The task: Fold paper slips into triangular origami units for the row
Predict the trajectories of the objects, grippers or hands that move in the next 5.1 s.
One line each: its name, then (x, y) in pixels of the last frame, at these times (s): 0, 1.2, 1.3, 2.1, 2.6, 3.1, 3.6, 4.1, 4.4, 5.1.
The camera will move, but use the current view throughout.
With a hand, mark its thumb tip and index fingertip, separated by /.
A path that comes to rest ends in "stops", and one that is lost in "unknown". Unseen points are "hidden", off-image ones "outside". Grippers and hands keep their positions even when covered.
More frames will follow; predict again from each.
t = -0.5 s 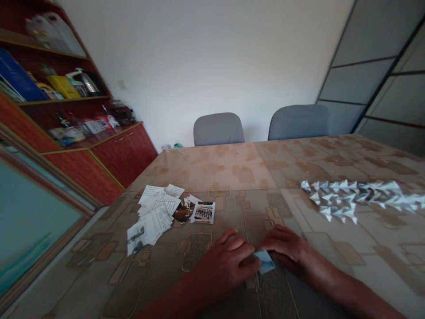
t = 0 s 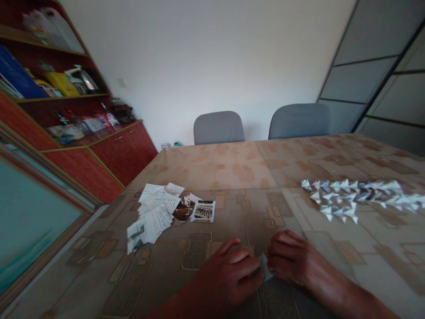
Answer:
left hand: (259, 276)/(257, 277) (253, 292)/(265, 279) (254, 292)/(266, 279) (258, 294)/(267, 280) (257, 291)/(265, 279) (256, 290)/(265, 279) (253, 289)/(263, 281) (253, 288)/(264, 280) (254, 290)/(264, 281) (255, 291)/(263, 285)
right hand: (267, 269)/(276, 278) (270, 263)/(270, 267) (269, 262)/(270, 267) (272, 261)/(269, 262) (268, 255)/(267, 257) (270, 256)/(270, 261) (278, 263)/(272, 267) (275, 267)/(273, 272) (269, 265)/(275, 277) (269, 266)/(273, 274)

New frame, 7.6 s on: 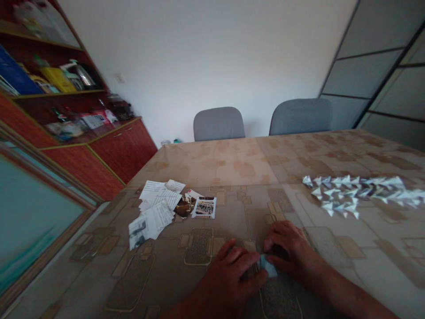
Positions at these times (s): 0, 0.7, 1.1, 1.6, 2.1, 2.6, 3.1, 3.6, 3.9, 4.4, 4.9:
small pale blue folded paper slip: (268, 266) (259, 254) (260, 252) (260, 257) (258, 264) (257, 263) (256, 260) (255, 261) (255, 262) (255, 260) (255, 255)
left hand: (255, 284)/(268, 275) (251, 254)/(254, 262) (252, 255)/(253, 258) (252, 258)/(250, 263) (250, 261)/(251, 268) (249, 263)/(250, 269) (252, 260)/(250, 269) (254, 261)/(251, 269) (255, 263)/(252, 269) (252, 261)/(249, 266) (248, 258)/(248, 265)
right hand: (270, 254)/(268, 255) (265, 248)/(266, 250) (263, 250)/(267, 259) (263, 251)/(266, 265) (260, 256)/(265, 267) (260, 259)/(262, 263) (261, 256)/(260, 257) (261, 260)/(261, 268) (260, 259)/(262, 269) (260, 258)/(261, 263) (259, 251)/(259, 264)

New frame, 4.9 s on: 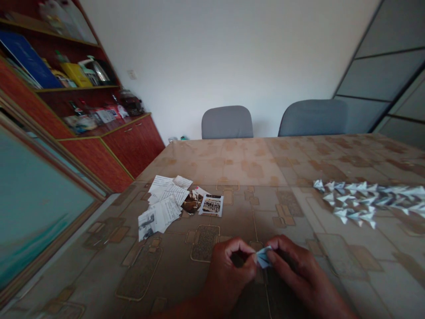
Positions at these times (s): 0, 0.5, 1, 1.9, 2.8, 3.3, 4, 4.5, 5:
left hand: (255, 259)/(256, 266) (255, 260)/(257, 267) (252, 257)/(257, 261) (257, 265)/(255, 270) (251, 268)/(256, 262) (248, 272)/(256, 266) (253, 271)/(259, 265) (256, 275)/(261, 268) (249, 269)/(258, 262)
right hand: (268, 253)/(267, 266) (268, 253)/(267, 265) (271, 255)/(269, 262) (265, 259)/(274, 273) (270, 258)/(270, 265) (270, 256)/(270, 264) (273, 255)/(271, 259) (271, 255)/(271, 257) (271, 254)/(268, 253)

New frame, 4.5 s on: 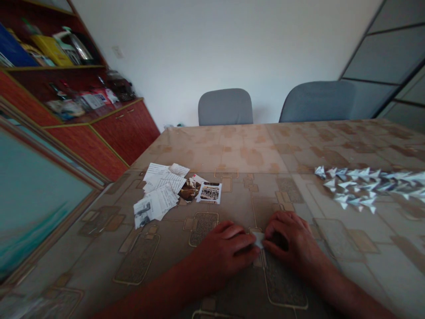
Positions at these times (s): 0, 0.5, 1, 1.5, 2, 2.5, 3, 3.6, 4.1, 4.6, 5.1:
small pale blue folded paper slip: (259, 240) (258, 240) (257, 240) (257, 238) (257, 240) (259, 239) (259, 240) (262, 233) (262, 230) (263, 236) (273, 240)
left hand: (254, 258)/(259, 252) (247, 253)/(256, 246) (248, 257)/(258, 251) (249, 258)/(259, 250) (250, 259)/(259, 252) (252, 258)/(259, 253) (252, 257)/(259, 253) (247, 242)/(251, 234) (263, 237)/(253, 244) (270, 246)/(253, 254) (267, 256)/(257, 258)
right hand: (269, 240)/(269, 241) (269, 238)/(266, 238) (266, 239)/(265, 245) (266, 239)/(265, 244) (266, 240)/(265, 244) (270, 239)/(266, 236) (269, 239)/(263, 234) (271, 233)/(274, 238) (274, 229)/(269, 231) (272, 235)/(275, 249) (275, 232)/(274, 240)

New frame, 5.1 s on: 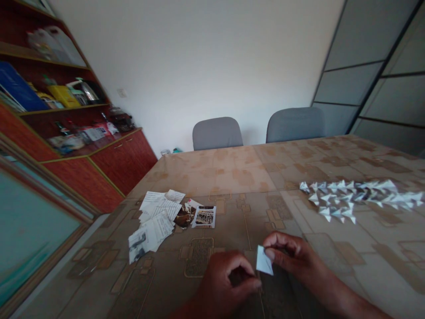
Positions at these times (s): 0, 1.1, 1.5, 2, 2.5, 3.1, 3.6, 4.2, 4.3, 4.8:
small pale blue folded paper slip: (264, 261) (259, 265) (259, 262) (260, 260) (259, 259) (259, 260) (256, 258) (256, 259) (256, 258) (256, 253)
left hand: (261, 279)/(253, 283) (263, 281)/(257, 270) (260, 269)/(253, 270) (252, 265)/(255, 268) (251, 263)/(254, 264) (252, 261)/(251, 261) (249, 258)/(249, 251) (240, 255)/(245, 252) (242, 259)/(248, 255) (250, 256)/(251, 256)
right hand: (265, 251)/(266, 261) (262, 264)/(264, 278) (263, 261)/(266, 272) (264, 264)/(276, 279) (268, 265)/(268, 272) (268, 263)/(269, 270) (269, 262)/(268, 264) (269, 260)/(254, 256) (269, 260)/(257, 259) (263, 252)/(263, 255)

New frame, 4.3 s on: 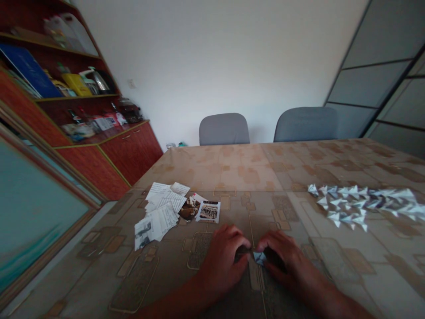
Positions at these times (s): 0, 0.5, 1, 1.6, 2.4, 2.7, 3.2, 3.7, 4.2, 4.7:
small pale blue folded paper slip: (259, 257) (260, 252) (261, 249) (258, 248) (259, 252) (262, 252) (258, 249) (257, 254) (258, 249) (262, 256)
left hand: (244, 257)/(251, 252) (254, 254)/(254, 254) (257, 257)/(256, 253) (256, 247)/(253, 254) (259, 254)/(254, 261) (263, 257)/(261, 253) (259, 250)/(254, 262) (261, 257)/(256, 266) stops
right hand: (272, 260)/(260, 258) (267, 251)/(267, 254) (268, 254)/(270, 266) (265, 256)/(269, 270) (266, 255)/(275, 277) (265, 255)/(279, 278) (266, 257)/(267, 270) (265, 254)/(274, 281) (266, 253)/(268, 267) (268, 255)/(270, 264)

